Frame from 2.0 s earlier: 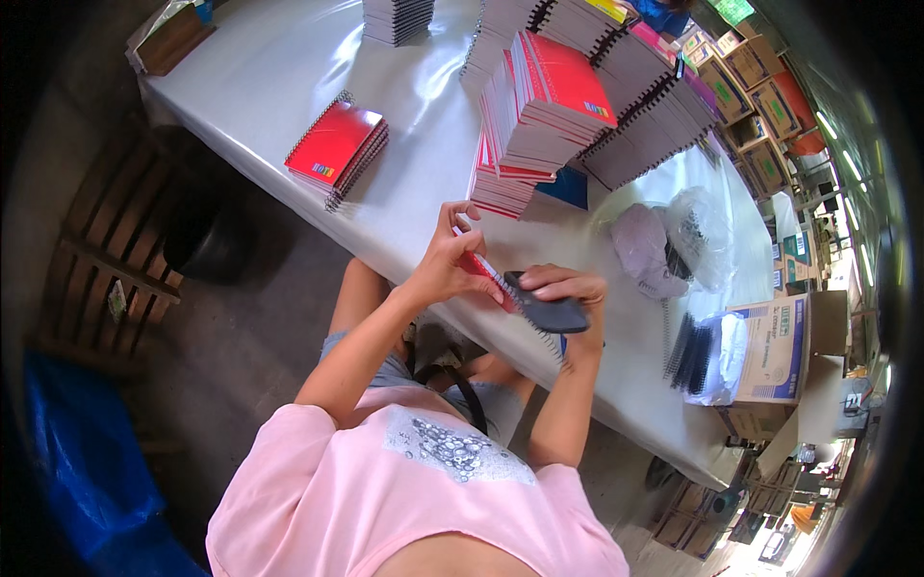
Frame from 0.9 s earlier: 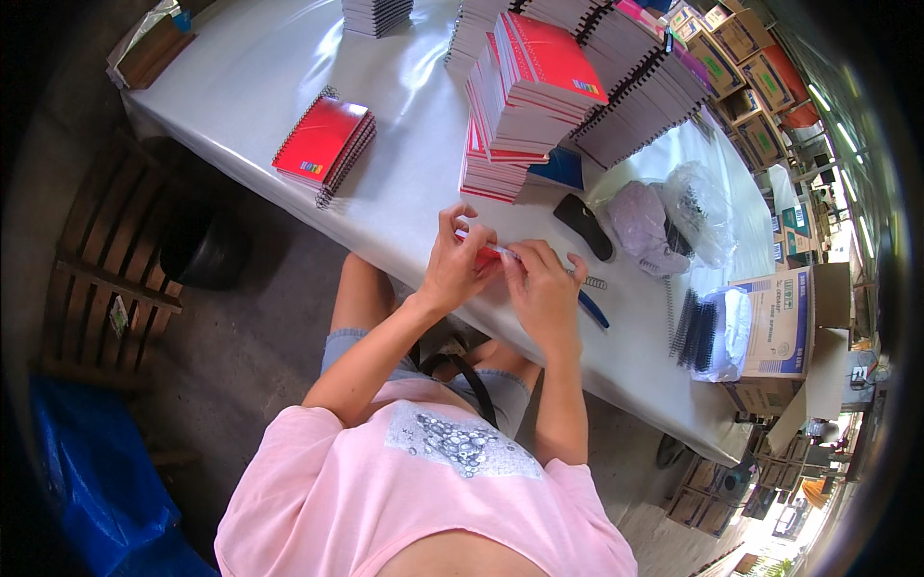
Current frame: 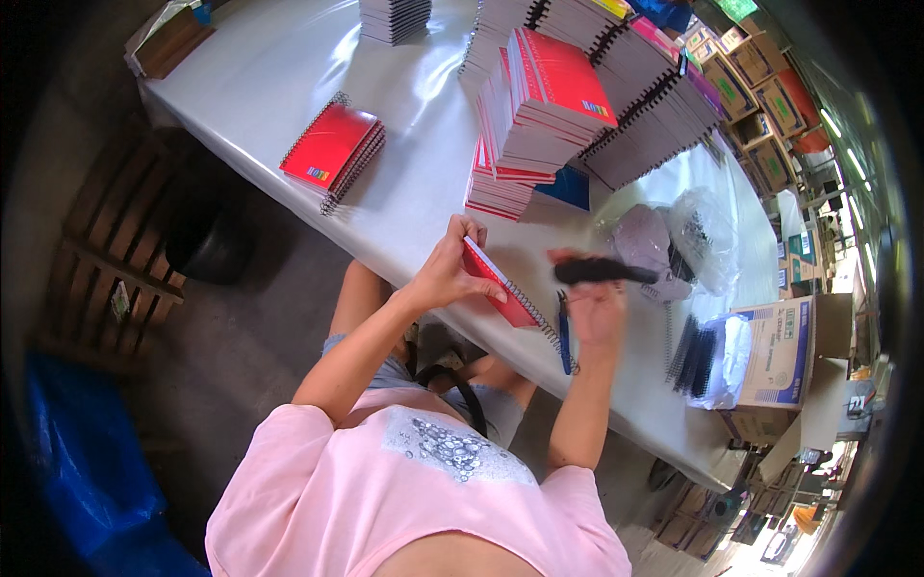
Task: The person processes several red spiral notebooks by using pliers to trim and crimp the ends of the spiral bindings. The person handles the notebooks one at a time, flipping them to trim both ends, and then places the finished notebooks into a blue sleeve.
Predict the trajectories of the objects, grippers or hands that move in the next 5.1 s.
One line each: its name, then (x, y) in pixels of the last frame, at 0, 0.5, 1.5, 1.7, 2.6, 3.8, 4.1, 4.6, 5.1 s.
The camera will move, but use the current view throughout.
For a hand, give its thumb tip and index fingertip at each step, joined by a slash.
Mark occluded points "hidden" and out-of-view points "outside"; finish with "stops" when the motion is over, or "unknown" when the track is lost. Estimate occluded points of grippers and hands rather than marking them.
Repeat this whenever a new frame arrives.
red notebook: (498, 286) (483, 273) (506, 302) (511, 291) (514, 269) (498, 238) (503, 241) (501, 244) (450, 242)
black rubber pad: (602, 271) (518, 309) (505, 267) (596, 260) (601, 274) stops
blue-handled pliers: (564, 327) (564, 327) (564, 327) (564, 327) (592, 328) (524, 333) (527, 327) (510, 350) (577, 330)
black spiral coil: (525, 303) (523, 319) (517, 306) (520, 288) (521, 260) (517, 245) (521, 246) (520, 251) (463, 215)
left hand: (506, 301)/(473, 240) (502, 297)/(469, 241) (505, 311)/(479, 241) (506, 286)/(484, 245) (494, 262)/(483, 250) (497, 270)/(496, 262) (499, 275)/(497, 263) (506, 287)/(493, 276) (392, 224)/(399, 210)
right hand: (575, 284)/(571, 254) (536, 299)/(524, 275) (523, 278)/(503, 254) (608, 287)/(612, 259) (571, 337)/(592, 316) (508, 348)/(522, 308) (511, 343)/(528, 304) (512, 359)/(513, 320) (558, 329)/(579, 302)

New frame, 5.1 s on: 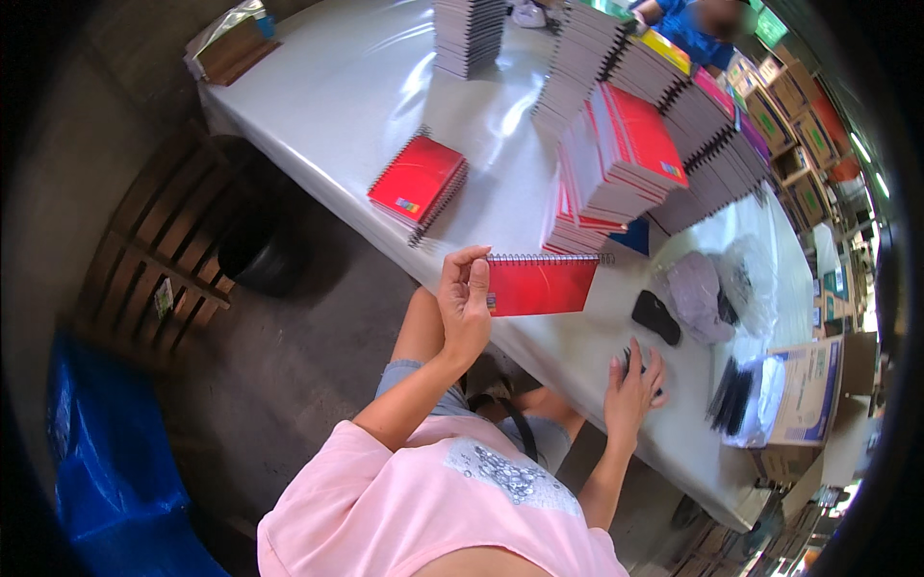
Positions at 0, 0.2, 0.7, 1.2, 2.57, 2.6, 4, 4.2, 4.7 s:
red notebook: (537, 284) (501, 275) (399, 184) (430, 176) (421, 176) stops
red notebook: (644, 134) (644, 134) (644, 134) (644, 134) (535, 283) (536, 294) stops
blue-handled pliers: (632, 366) (648, 378) stops
black spiral coil: (546, 258) (498, 243) (411, 167) (405, 159) hidden hidden hidden hidden hidden
black spiral coil: hidden hidden hidden hidden hidden hidden (610, 338) (601, 349) (601, 358)
left hand: (480, 262)/(485, 249) (435, 264)/(438, 248) (372, 169)/(360, 141) (397, 207)/(388, 180) (532, 284)/(539, 272) (526, 293)/(535, 282) (571, 328)/(561, 299) stops
right hand: (613, 365)/(634, 340) (535, 311)/(552, 276) (431, 134)/(417, 63) (464, 158)/(469, 146) (659, 327)/(680, 310) (682, 327)/(698, 315) (597, 332)/(595, 313) (585, 339)/(581, 316) (598, 335)/(597, 316)

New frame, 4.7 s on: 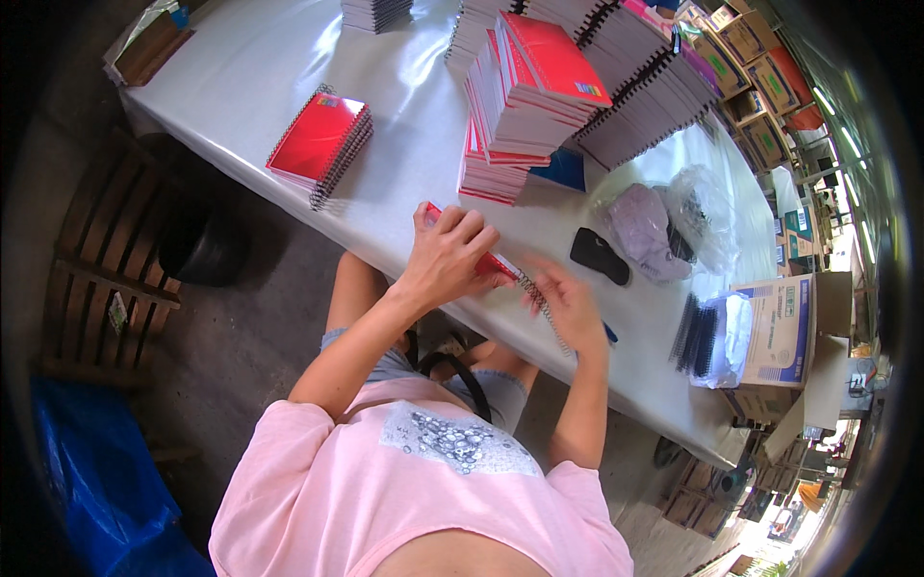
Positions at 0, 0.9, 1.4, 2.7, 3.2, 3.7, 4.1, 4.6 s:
red notebook: (471, 245) (478, 256) (489, 259) (500, 242) (502, 221) (475, 235) (439, 221) (333, 137)
black rubber pad: (599, 257) (571, 286) (516, 261) (619, 267) stops
blue-handled pliers: (608, 332) (608, 332) (608, 332) (581, 322) (517, 303) (560, 305) (587, 323) (587, 323)
black spiral coil: (543, 307) (533, 310) (531, 289) (509, 236) (519, 227) (487, 213) (440, 192) (304, 120)
left hand: (505, 282)/(487, 242) (504, 284)/(480, 240) (507, 281)/(469, 205) (496, 248)/(463, 189) (486, 249)/(471, 207) (454, 221)/(383, 167) (358, 203)/(339, 171) (284, 154)/(273, 143)
right hand: (537, 282)/(534, 261) (543, 290)/(535, 270) (534, 264)/(520, 238) (574, 334)/(592, 314) (508, 314)/(521, 277) (553, 318)/(566, 296) (466, 235)/(487, 201) (359, 117)/(376, 90)

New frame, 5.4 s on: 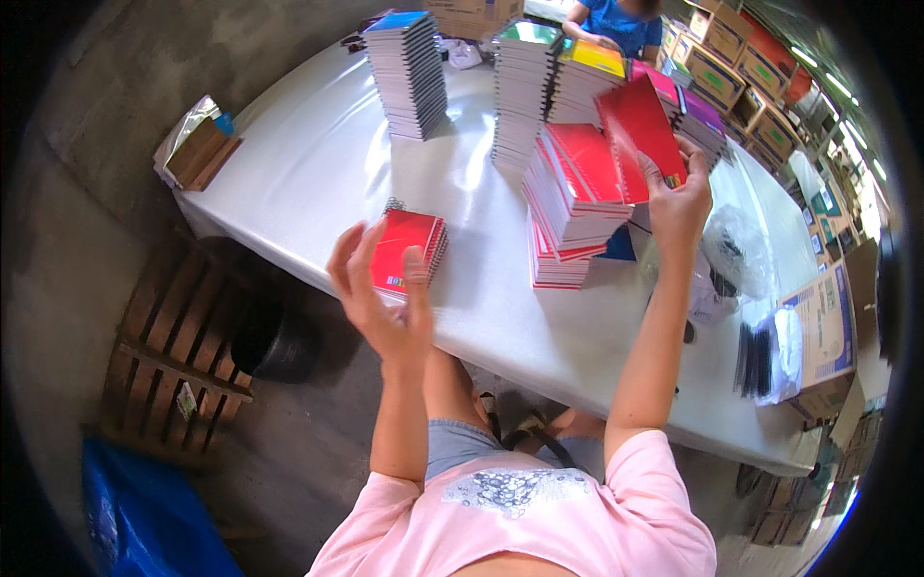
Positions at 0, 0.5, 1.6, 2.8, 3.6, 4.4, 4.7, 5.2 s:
red notebook: (642, 136) (562, 342) (551, 345) (562, 353) (554, 348) (572, 347) (574, 341) (569, 324)
black rubber pad: (689, 332) (689, 332) (689, 332) (665, 307) (588, 351) (605, 332) (633, 303) (668, 315)
blue-handled pliers: (652, 380) (652, 380) (652, 380) (652, 380) (652, 380) (652, 380) (652, 380) (638, 366)
black spiral coil: hidden hidden (620, 367) (622, 382) (609, 381) (588, 351) (583, 337) (587, 317)
left hand: (420, 248)/(382, 222) (553, 337)/(574, 325) (584, 368)/(570, 351) (586, 374)/(561, 340) (576, 371)/(553, 336) (584, 363)/(540, 307) (572, 341)/(539, 308) (568, 339)/(558, 330)
right hand: (641, 152)/(668, 143) (735, 339)/(749, 331) (603, 367)/(601, 352) (671, 328)/(668, 303) (609, 350)/(592, 339) (596, 340)/(588, 321) (649, 324)/(641, 297) (630, 385)/(638, 357)

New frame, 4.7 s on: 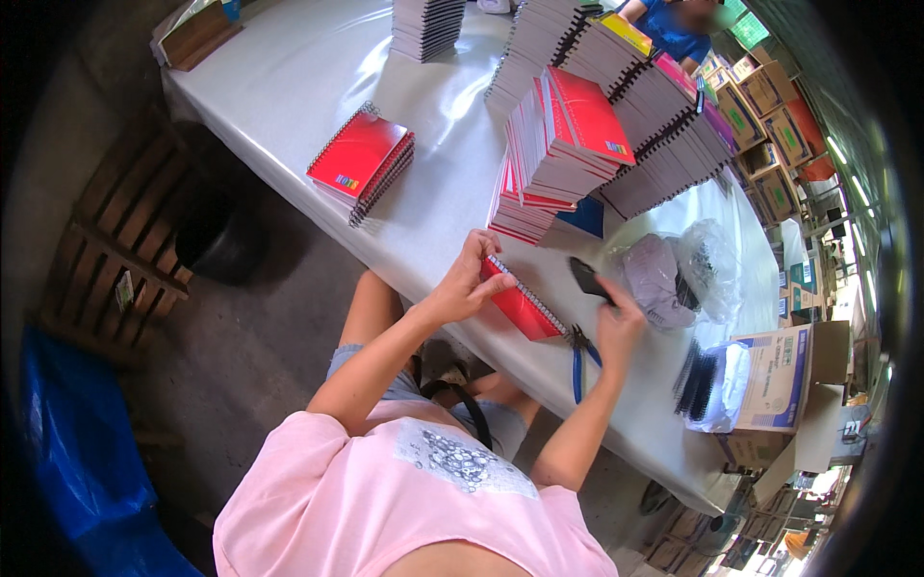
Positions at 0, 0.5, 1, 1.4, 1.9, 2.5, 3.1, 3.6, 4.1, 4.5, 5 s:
red notebook: (520, 299) (519, 277) (527, 267) (504, 264) (416, 198) (356, 174) (350, 154) (362, 152) stops
red notebook: (591, 115) (591, 115) (591, 115) (591, 115) (591, 115) (591, 115) (591, 115) (591, 115) (575, 118) (614, 90) (523, 278)
black rubber pad: (591, 281) (623, 306) stops
blue-handled pliers: (582, 356) (587, 343) (534, 351) (576, 341) (592, 362) stops
black spiral coil: (530, 296) (540, 274) (545, 271) (511, 239) (404, 158) hidden hidden hidden hidden hidden hidden
left hand: (518, 296)/(492, 252) (514, 291)/(506, 277) (509, 300)/(507, 289) (474, 245)/(456, 227) (335, 203)/(345, 190) (295, 174)/(319, 161) (291, 155)/(317, 140) (310, 155)/(325, 140) (255, 163)/(244, 156) (321, 180)/(290, 144) (489, 260)/(518, 254)
right hand: (601, 307)/(601, 277) (567, 361)/(583, 334) (518, 357)/(526, 322) (565, 352)/(579, 331) (452, 201)/(475, 164) (328, 153)/(305, 137) (408, 115)/(396, 111) (405, 119)/(414, 114) (601, 125)/(619, 141) (651, 112)/(643, 120) (632, 308)/(653, 295)

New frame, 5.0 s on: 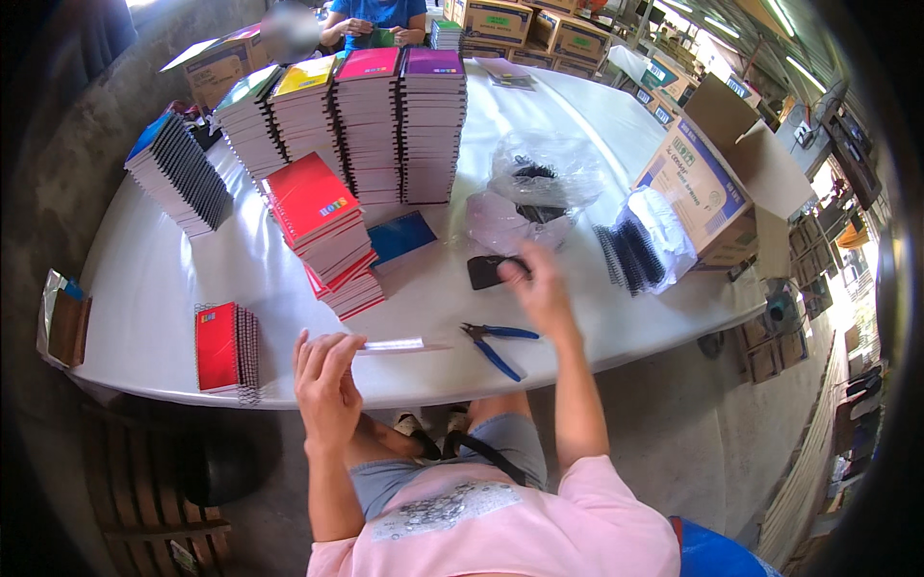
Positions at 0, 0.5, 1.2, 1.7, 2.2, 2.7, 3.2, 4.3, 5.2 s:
red notebook: (378, 346) (379, 374) (389, 356) (391, 354) (394, 350) (398, 359) (397, 360) (403, 350) (402, 338)
black rubber pad: (495, 271) (495, 271) (495, 271) (495, 271) (495, 271) (498, 269) (457, 344) (427, 315) (522, 274)
black spiral coil: hidden (606, 239) (463, 336) (468, 336) (478, 357) (464, 362) (465, 359) (430, 352) (405, 324)
left hand: (343, 357)/(353, 337) (402, 381)/(368, 362) (428, 354)/(389, 351) (432, 354)/(394, 345) (432, 355)/(393, 340) (430, 363)/(393, 350) (430, 364)/(390, 355) (422, 361)/(369, 334) (384, 335)/(362, 332)
right hand: (503, 271)/(514, 243) (612, 245)/(611, 242) (450, 344)/(437, 332) (449, 345)/(440, 334) (454, 360)/(439, 342) (482, 292)/(474, 277) (466, 345)/(454, 343) (435, 326)/(414, 318) (529, 287)/(522, 261)

